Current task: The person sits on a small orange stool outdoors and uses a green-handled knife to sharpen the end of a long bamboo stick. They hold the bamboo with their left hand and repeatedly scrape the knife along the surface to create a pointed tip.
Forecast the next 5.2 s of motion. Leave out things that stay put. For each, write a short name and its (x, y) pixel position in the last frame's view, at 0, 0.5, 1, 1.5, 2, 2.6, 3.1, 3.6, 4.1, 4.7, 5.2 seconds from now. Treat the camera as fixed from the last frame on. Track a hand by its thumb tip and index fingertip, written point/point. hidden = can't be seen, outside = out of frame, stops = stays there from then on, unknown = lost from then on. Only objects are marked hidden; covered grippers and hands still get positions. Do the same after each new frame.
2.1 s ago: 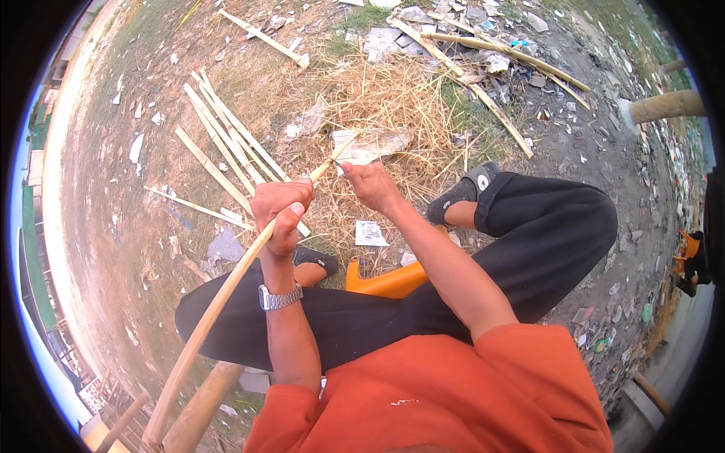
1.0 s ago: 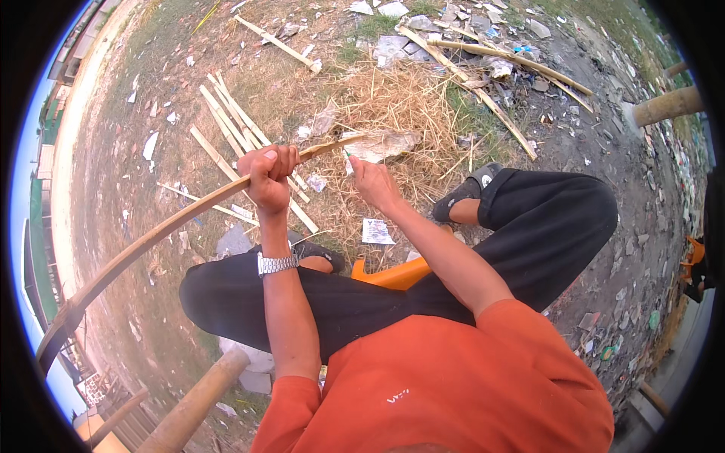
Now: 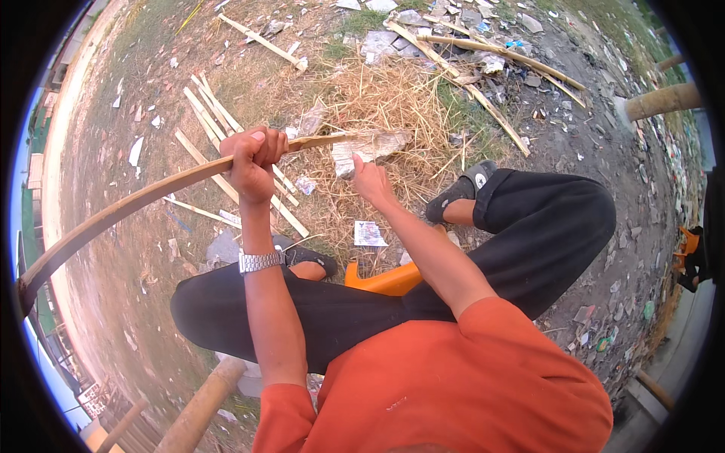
long bamboo stick: (198, 173) (179, 166) (183, 185) (197, 212) (192, 207) (204, 208) (194, 201) (195, 195) (193, 199) (174, 136) (179, 148)
green-handled knife: (353, 154) (373, 158) (339, 161) (334, 167) (340, 164) (327, 167) (332, 162) (364, 154) (368, 164) (356, 140) (331, 155)
left hand: (256, 134)/(250, 164) (207, 122)/(219, 155) (222, 135)/(240, 171) (235, 149)/(257, 181) (228, 147)/(248, 180) (232, 148)/(250, 181) (225, 148)/(240, 179) (246, 140)/(248, 173) (252, 161)/(247, 184) (253, 127)/(240, 121) (265, 133)/(261, 129)
right hand: (358, 155)/(364, 176) (375, 162)/(378, 182) (346, 169)/(355, 181) (338, 172)/(327, 181) (344, 176)/(340, 191) (328, 178)/(339, 182) (335, 175)/(346, 179) (370, 163)/(375, 173) (365, 169)/(374, 174) (358, 149)/(359, 164) (332, 166)/(340, 177)

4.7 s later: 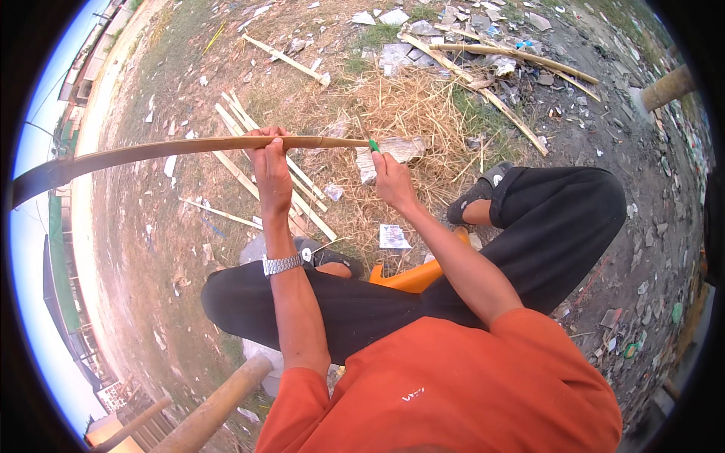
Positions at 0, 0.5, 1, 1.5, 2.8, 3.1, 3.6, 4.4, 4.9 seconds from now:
long bamboo stick: (210, 144) (214, 153) (226, 157) (229, 157) (235, 173) (236, 164) (233, 148) (223, 144) (222, 150)
green-handled knife: (374, 146) (350, 160) (362, 162) (361, 150) (373, 165) (381, 160) (377, 158) (382, 142) (416, 175)
left hand: (278, 136)/(266, 131) (288, 140)/(284, 137) (293, 143)/(291, 143) (285, 141)/(279, 140) (304, 154)/(299, 155) (305, 146)/(299, 145) (307, 137)/(302, 138) (291, 135)/(285, 135) (292, 141)/(286, 142)
right hand: (376, 154)/(378, 169) (351, 169)/(360, 181) (364, 167)/(373, 179) (367, 158)/(374, 171) (377, 164)/(380, 191) (383, 157)/(385, 187) (383, 159)/(383, 185) (387, 147)/(383, 171) (418, 169)/(422, 188)

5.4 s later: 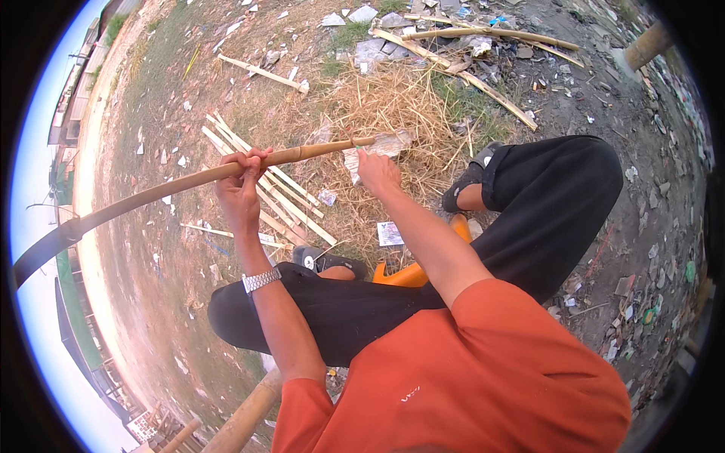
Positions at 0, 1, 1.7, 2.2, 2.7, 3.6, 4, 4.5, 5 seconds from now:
green-handled knife: (358, 151) (391, 157) (393, 143) (334, 155) (355, 169) (359, 160) (370, 165) (343, 153) (343, 167)
left hand: (255, 158)/(251, 160) (271, 154)/(267, 156) (259, 166)/(254, 167) (261, 162)/(256, 163) (265, 165)/(261, 165) (270, 156)/(264, 158) (265, 157)/(259, 159) (259, 161)/(252, 163) (263, 167)/(258, 171)
right hand: (364, 150)/(376, 167) (392, 155)/(400, 172) (389, 148)/(405, 155) (340, 158)/(350, 189) (356, 168)/(365, 193) (362, 165)/(369, 187) (372, 164)/(378, 182) (354, 151)/(360, 181) (346, 165)/(358, 193)

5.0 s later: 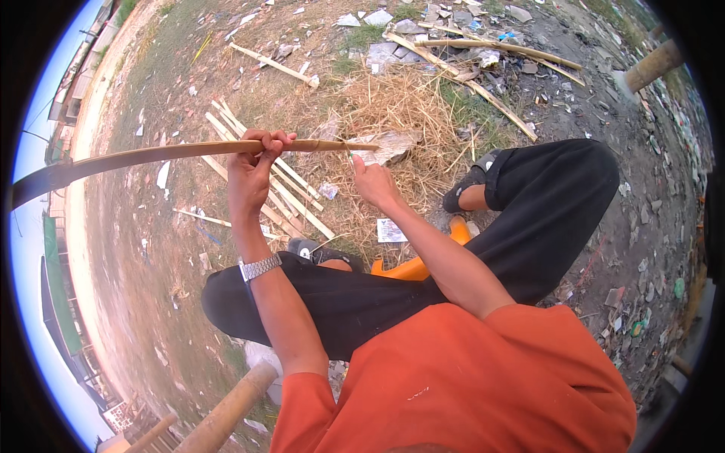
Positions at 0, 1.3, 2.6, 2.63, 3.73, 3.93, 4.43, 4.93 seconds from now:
long bamboo stick: (204, 148) (203, 134) (202, 128) (203, 128) (221, 122) (222, 121) (214, 134) (194, 148)
green-handled knife: (352, 157) (378, 173) (345, 152) (347, 151) (384, 164) (391, 160) (347, 144) (392, 181)
left hand: (281, 141)/(275, 144) (285, 129)/(280, 131) (273, 123)/(267, 122) (275, 124)/(269, 123) (286, 122)/(282, 122) (284, 120)/(278, 120) (278, 129)/(273, 131) (270, 136)/(264, 139)
right hand: (356, 155)/(364, 185) (379, 164)/(385, 188) (347, 148)/(352, 183) (346, 149)/(352, 183) (385, 161)/(389, 179) (392, 158)/(401, 174) (352, 145)/(365, 175) (386, 174)/(396, 188)

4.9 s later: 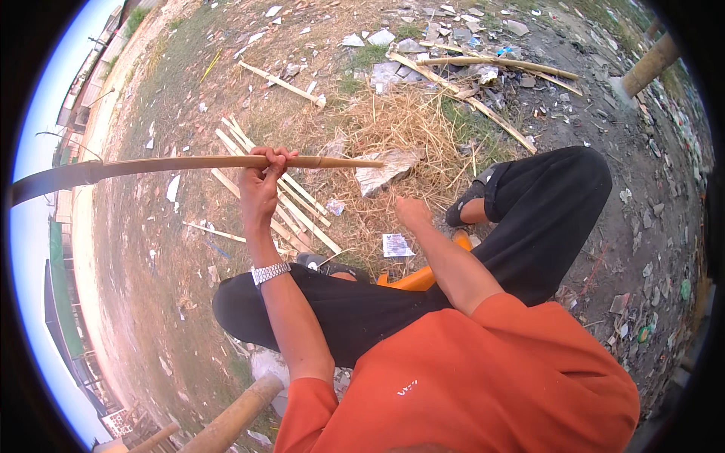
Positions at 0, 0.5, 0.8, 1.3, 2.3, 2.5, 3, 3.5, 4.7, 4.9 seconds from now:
long bamboo stick: (210, 162) (211, 141) (212, 135) (214, 140) (237, 138) (237, 139) (238, 141) (237, 150) (219, 148) (221, 156)
green-handled knife: (397, 197) (337, 164) (375, 193) (361, 161) (369, 170) (368, 166) (386, 180) (351, 165) (364, 158) (338, 161)
left hand: (281, 153)/(275, 155) (289, 143)/(285, 143) (303, 142)/(299, 144) (287, 141)/(282, 139) (291, 138)/(286, 137) (290, 138)/(285, 140) (286, 139)/(280, 139) (290, 150)/(283, 153) (286, 145)/(280, 145) (282, 150)/(275, 151)
right hand: (390, 190)/(400, 204) (344, 165)/(351, 197) (369, 180)/(379, 206) (369, 167)/(376, 196) (369, 171)/(374, 195) (374, 171)/(379, 192) (387, 182)/(390, 202) (357, 167)/(366, 194) (371, 167)/(371, 194) (342, 163)/(350, 193)

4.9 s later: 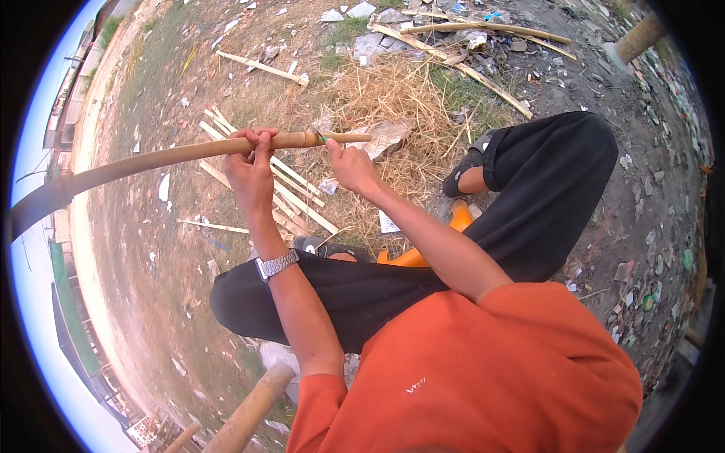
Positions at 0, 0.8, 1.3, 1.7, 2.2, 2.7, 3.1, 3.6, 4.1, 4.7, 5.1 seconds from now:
long bamboo stick: (198, 151) (182, 176) (208, 179) (218, 173) (229, 168) (225, 174) (214, 188) (226, 172) (228, 167) (224, 166) (232, 162)
green-handled knife: (324, 139) (389, 158) (344, 153) (361, 154) (382, 168) (361, 150) (402, 172) (360, 146) (367, 146) (382, 149) (384, 153)
left hand: (262, 135)/(255, 137) (270, 150)/(260, 154) (279, 135)/(289, 141) (285, 136)/(293, 133) (285, 134)/(293, 136) (272, 135)/(284, 149) (279, 136)/(289, 154) (287, 128)/(296, 146) (276, 126)/(286, 145) (268, 123)/(282, 142) (287, 119)/(295, 139)
right hand: (328, 141)/(340, 171) (393, 160)/(402, 170) (351, 153)/(358, 177) (366, 153)/(371, 175) (382, 164)/(385, 181) (365, 152)/(374, 174) (394, 166)/(407, 178) (368, 151)/(375, 170) (371, 148)/(379, 168) (386, 152)/(390, 171) (386, 151)/(394, 170)

